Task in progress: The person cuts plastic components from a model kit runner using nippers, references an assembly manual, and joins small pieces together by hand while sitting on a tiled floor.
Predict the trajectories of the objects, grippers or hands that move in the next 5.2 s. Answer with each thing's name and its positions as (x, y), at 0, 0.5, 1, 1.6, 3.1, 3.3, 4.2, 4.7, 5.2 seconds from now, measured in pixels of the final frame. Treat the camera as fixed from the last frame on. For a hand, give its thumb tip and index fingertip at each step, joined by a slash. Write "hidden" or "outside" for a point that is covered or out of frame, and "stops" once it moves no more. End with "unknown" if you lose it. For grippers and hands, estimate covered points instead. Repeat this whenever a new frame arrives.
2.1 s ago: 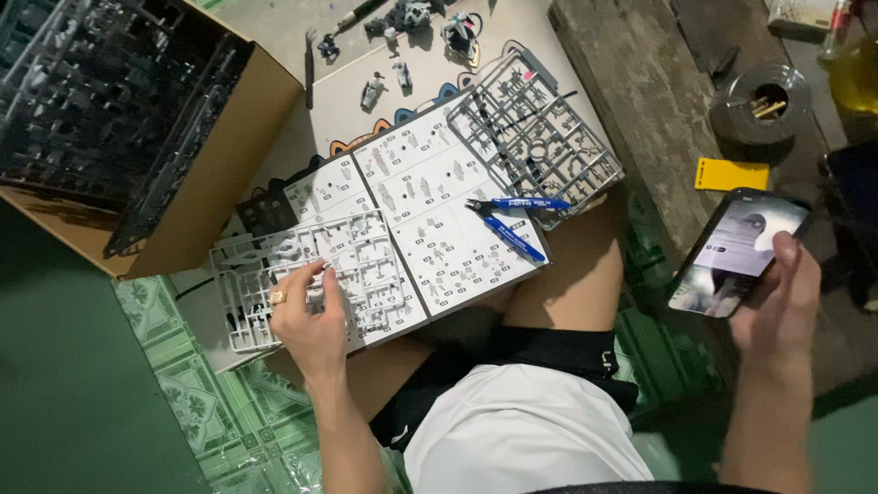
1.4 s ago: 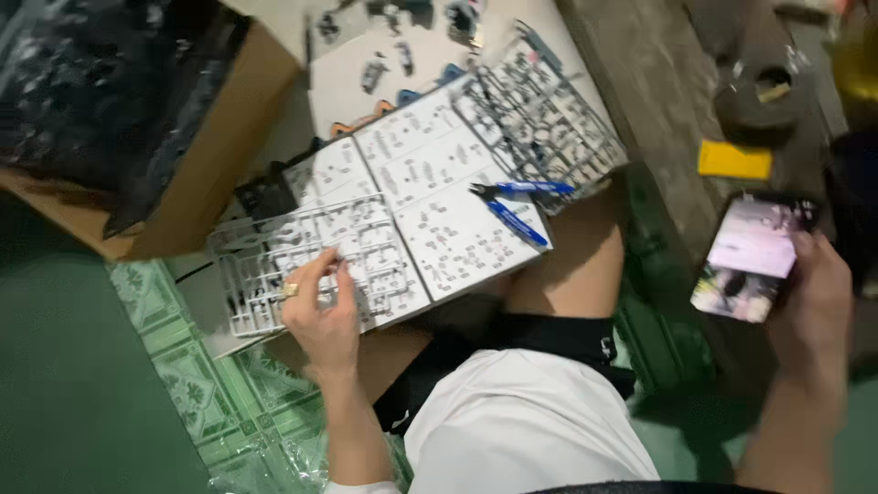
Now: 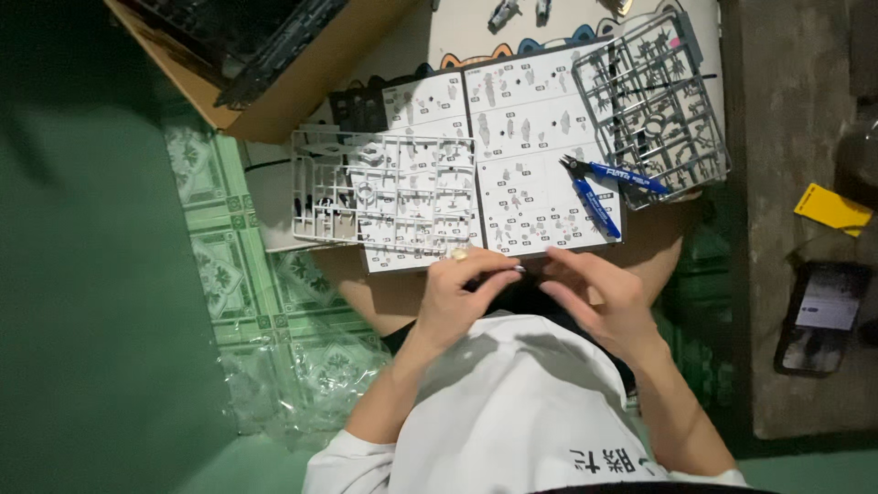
blue-handled nippers: (602, 185) (602, 185) (598, 183) (641, 169) (571, 252) (573, 252) (656, 179) (653, 180) (650, 177)
tiny white model part: (519, 269) (531, 250) (492, 210) (489, 200) (532, 237) (531, 236) (491, 187) (491, 99) (487, 51)
left hand: (517, 272)/(517, 264) (530, 255)/(527, 244) (495, 215)/(491, 203) (488, 206)/(486, 196) (532, 241)/(534, 229) (530, 238)/(531, 228) (492, 196)/(488, 184) (490, 107)/(488, 91) (484, 56)/(481, 53)
right hand: (549, 284)/(547, 252) (538, 254)/(533, 244) (586, 192)/(609, 161) (634, 175)/(658, 134) (537, 240)/(537, 237) (538, 238)/(535, 235) (636, 164)/(657, 134) (633, 169)/(660, 130) (636, 169)/(662, 128)

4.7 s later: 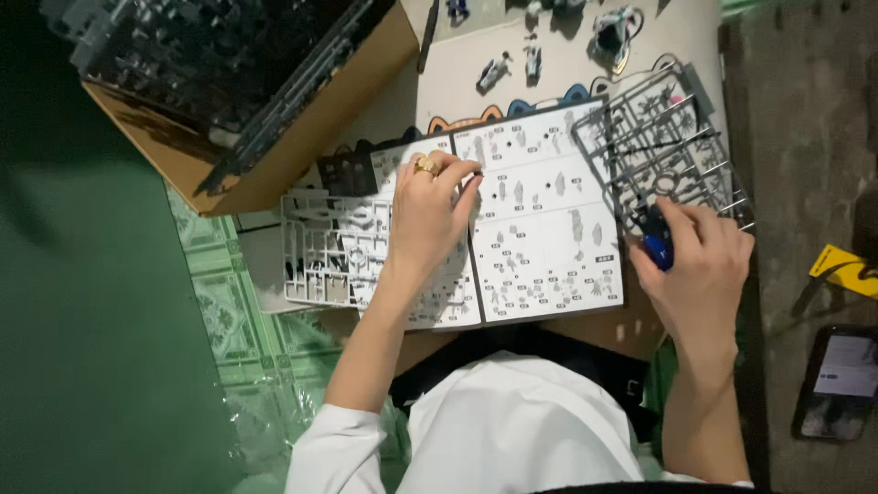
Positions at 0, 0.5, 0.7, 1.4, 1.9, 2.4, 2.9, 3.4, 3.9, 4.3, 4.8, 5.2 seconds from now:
blue-handled nippers: (656, 243) (653, 239) (655, 241) (630, 299) (614, 321) (644, 321) (743, 237) (742, 245) (734, 267) (736, 262) (732, 263) (721, 265)
white plastic runner: (359, 254) (359, 254) (359, 254) (359, 254) (377, 250) (380, 254) (373, 251) (380, 246) (386, 257) (383, 264) (380, 258) (387, 265)
dark gray plastic runner: (661, 158) (661, 158) (661, 158) (661, 158) (661, 158) (661, 158) (661, 164) (658, 173) (642, 206) (656, 194) stops
tiny white model part: (480, 173) (475, 120) (466, 119) hidden hidden hidden hidden hidden hidden hidden hidden hidden
left hand: (479, 180)/(477, 164) (472, 126)/(469, 121) (462, 125)/(461, 119) (369, 271)/(351, 256) (345, 272)/(319, 254) (338, 282)/(316, 269) (318, 279)/(289, 267) (331, 284)/(293, 267) (317, 297)/(303, 270) (307, 304)/(300, 270) (299, 307)/(293, 275) (300, 311)/(301, 272)
right hand: (633, 237)/(660, 200) (636, 237)/(662, 198) (634, 234)/(662, 199) (610, 290)/(608, 259) (589, 317)/(588, 293) (614, 310)/(612, 285) (719, 221)/(766, 191) (709, 232)/(718, 229) (696, 256)/(699, 255) (704, 260)/(709, 245) (697, 260)/(705, 248) (698, 260)/(700, 247)

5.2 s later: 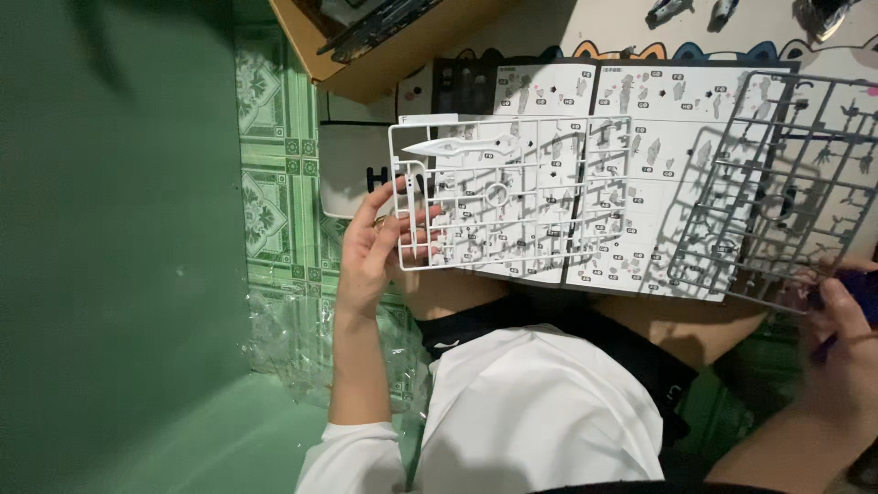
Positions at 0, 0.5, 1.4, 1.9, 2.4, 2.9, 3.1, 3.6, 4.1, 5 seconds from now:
blue-handled nippers: (857, 291) (867, 298) (864, 297) (871, 288) (875, 292) outside outside (871, 309) (836, 302) (827, 316)
white plastic runner: (510, 193) (518, 191) (474, 183) (493, 189) (516, 192) (498, 179) (472, 176) (483, 165) stops
dark gray plastic runner: (809, 195) (808, 195) (836, 189) (837, 181) (822, 190) (838, 203) (851, 193) (863, 203) (863, 202) (851, 205)
left hand: (399, 220)/(402, 181) (403, 225)/(398, 187) (378, 214)/(376, 181) (382, 222)/(377, 181) (398, 231)/(393, 186) (407, 217)/(400, 175) (378, 208)/(361, 168) (391, 186)/(381, 167) (590, 247)/(604, 229) (615, 266)/(631, 254)
right hand: (829, 280)/(836, 266) (827, 286)/(847, 271) (831, 281)/(835, 281) (831, 275)/(837, 266) (837, 280)/(846, 268) (840, 287)/(859, 282) (845, 289)/(856, 286) (836, 291)/(846, 285) (806, 286)/(810, 287) (783, 307)/(795, 298)

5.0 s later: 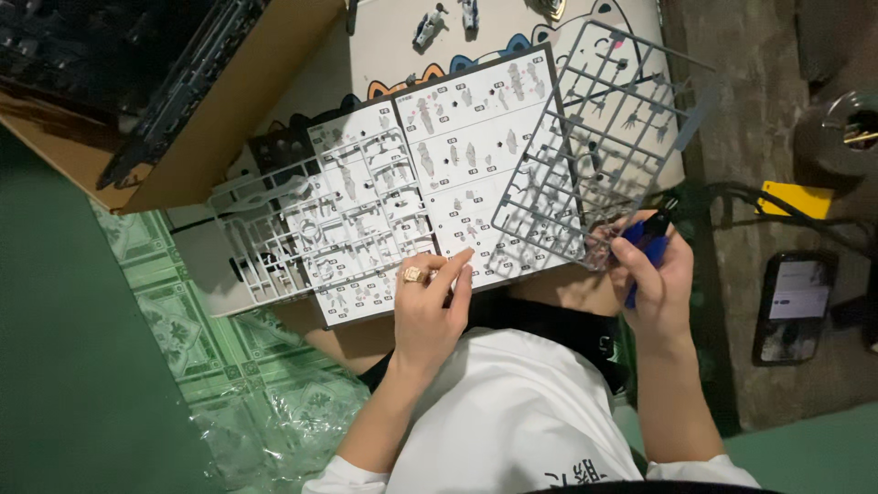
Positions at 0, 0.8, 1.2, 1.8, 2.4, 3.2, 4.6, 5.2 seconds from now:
blue-handled nippers: (648, 243) (665, 247) (662, 243) (661, 240) (664, 238) (717, 228) (639, 252) (621, 264)
dark gray plastic runner: (621, 147) (641, 146) (642, 141) (645, 140) (647, 140) (710, 134) (615, 148) (572, 172)
left hand: (465, 268)/(473, 253) (488, 288)/(479, 249) (482, 286)/(450, 233) (492, 283)/(455, 225) (500, 302)/(471, 243) (498, 299)/(465, 239) (490, 303)/(463, 253) (475, 300)/(478, 254)
right hand: (614, 248)/(623, 236) (631, 245)/(642, 240) (629, 241)/(640, 234) (632, 238)/(651, 244) (635, 235)/(650, 245) (688, 222)/(702, 211) (607, 251)/(624, 241) (582, 262)/(591, 250)

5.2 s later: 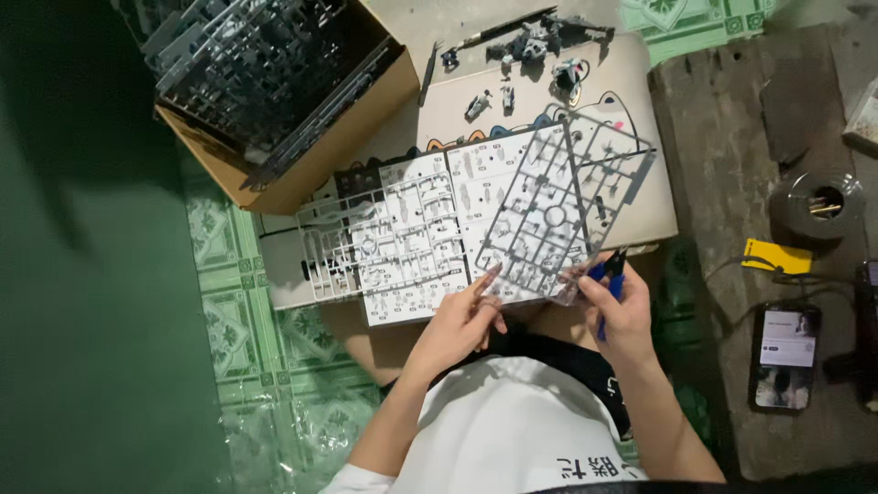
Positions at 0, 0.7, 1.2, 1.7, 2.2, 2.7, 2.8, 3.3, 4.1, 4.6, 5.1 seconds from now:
blue-handled nippers: (609, 277) (603, 318) (621, 309) (638, 288) (670, 298) (679, 311) (680, 312) (676, 306) (670, 304) (675, 313) (674, 321)
dark gray plastic runner: (573, 206) (532, 254) (526, 268) (536, 340) (563, 327) (576, 348) (576, 349) (571, 345) (570, 335) (575, 351) (577, 362)
left hand: (495, 303)/(500, 269) (468, 305)/(487, 291) (502, 365)/(510, 335) (499, 376)/(509, 330) (517, 377)/(535, 329) (482, 384)/(510, 331) (486, 384)/(508, 332) (479, 383)/(500, 331) (468, 404)/(508, 334) (486, 424)/(515, 356) (490, 446)/(520, 375)
right hand: (578, 273)/(587, 266) (570, 331)/(578, 316) (587, 324)/(581, 310) (628, 298)/(594, 290) (655, 307)/(627, 289) (672, 316)/(631, 300) (679, 319)/(630, 292) (683, 323)/(629, 277) (672, 304)/(649, 310) (681, 319)/(639, 291) (686, 328)/(648, 295)

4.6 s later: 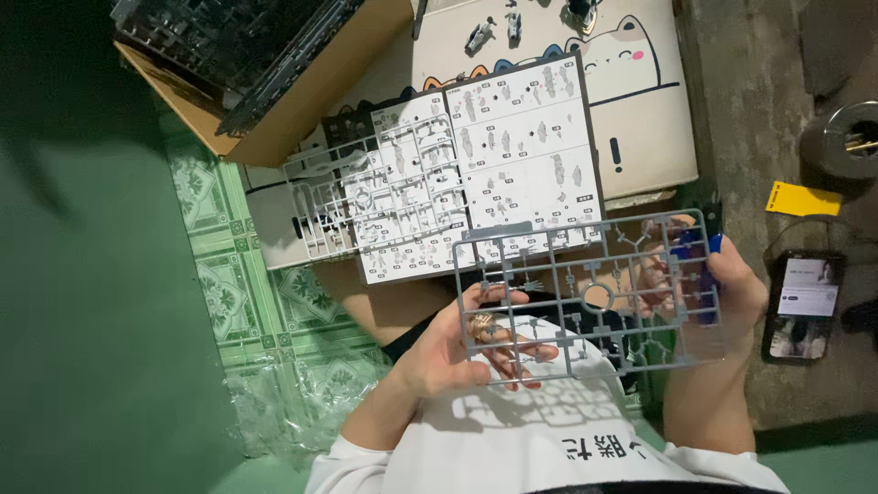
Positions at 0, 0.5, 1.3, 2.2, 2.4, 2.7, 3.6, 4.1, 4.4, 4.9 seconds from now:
blue-handled nippers: (701, 252) (700, 262) (700, 255) (693, 255) (692, 255) (695, 258) (689, 254) (685, 254) (682, 256) (671, 265)
dark gray plastic runner: (589, 296) (591, 309) (594, 303) (589, 305) (586, 306) (582, 309) (569, 305) (567, 301) (561, 298) (540, 307)
left hand: (493, 375)/(522, 304) (498, 397)/(528, 325) (481, 380)/(519, 315) (476, 383)/(519, 316) (476, 379)/(516, 314) (474, 374)/(508, 309) (458, 365)/(487, 305) (452, 362)/(485, 300) (440, 360)/(482, 309) (435, 310)/(471, 307)
right hand: (709, 258)/(661, 231) (714, 268)/(671, 235) (709, 258)/(661, 240) (705, 260)/(660, 240) (705, 259)/(659, 231) (702, 265)/(659, 240) (687, 268)/(638, 254) (688, 263)/(637, 243) (689, 262)/(636, 242) (674, 267)/(615, 238)

